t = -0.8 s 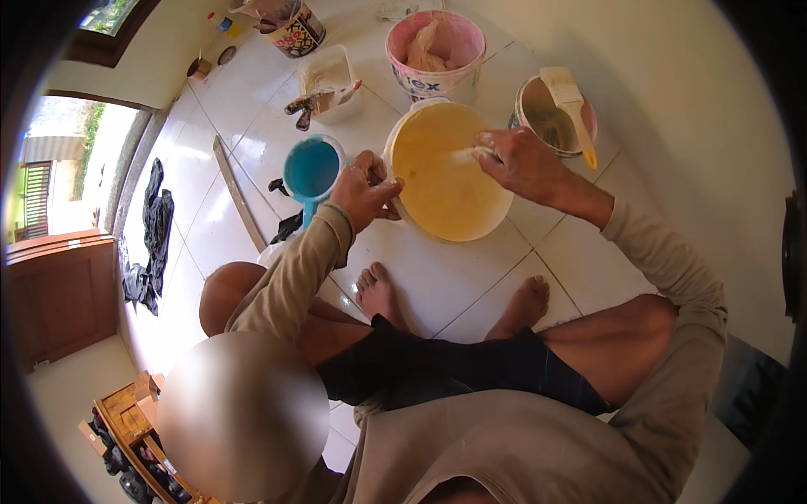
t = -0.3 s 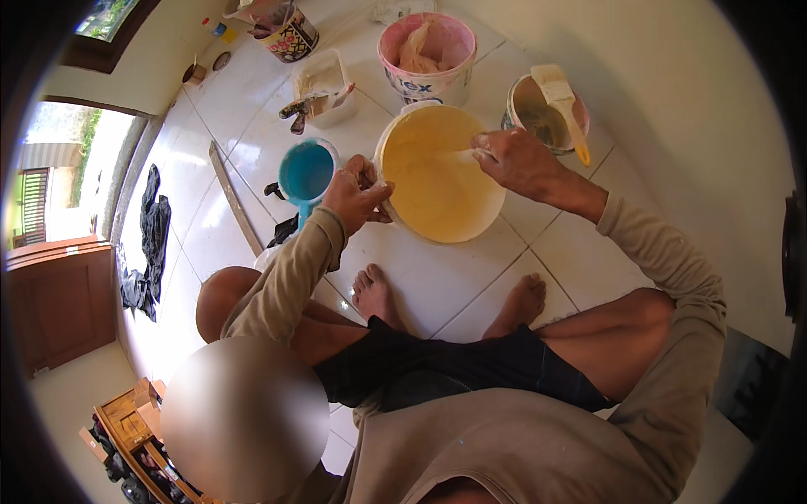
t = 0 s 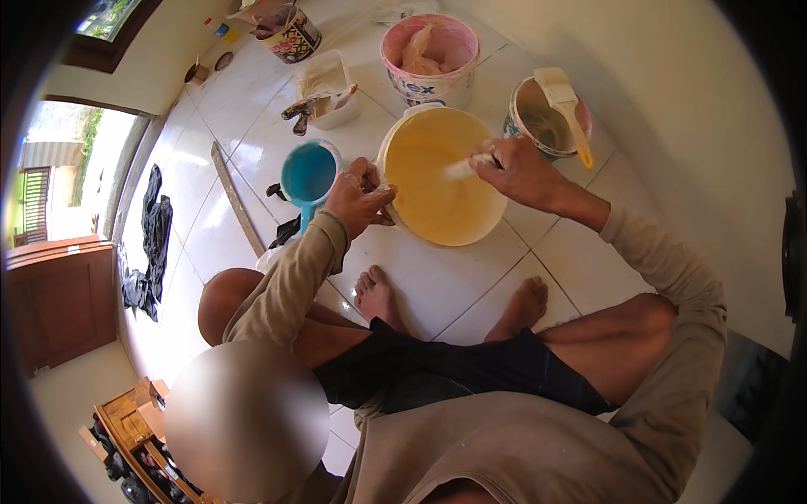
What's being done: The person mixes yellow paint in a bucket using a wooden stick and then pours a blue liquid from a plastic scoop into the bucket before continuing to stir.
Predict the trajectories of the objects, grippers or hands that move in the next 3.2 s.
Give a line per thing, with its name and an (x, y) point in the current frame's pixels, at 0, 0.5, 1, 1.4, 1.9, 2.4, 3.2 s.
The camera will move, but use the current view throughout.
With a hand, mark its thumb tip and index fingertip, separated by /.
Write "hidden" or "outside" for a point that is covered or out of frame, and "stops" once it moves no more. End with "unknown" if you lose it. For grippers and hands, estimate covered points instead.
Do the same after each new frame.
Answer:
wooden stirring stick: (464, 166) (461, 157) (443, 157) (437, 209) (435, 191) (470, 159) (448, 187)
left hand: (395, 187)/(377, 184) (396, 189)/(378, 186) (386, 190)/(370, 185) (378, 192)/(365, 187) (383, 192)/(369, 183) (389, 187)/(375, 182) (393, 186)/(374, 184)
right hand: (478, 163)/(477, 158) (480, 158)/(476, 152) (461, 169)/(456, 153) (463, 214)/(449, 203) (460, 201)/(446, 191) (491, 172)/(485, 160) (464, 190)/(466, 186)

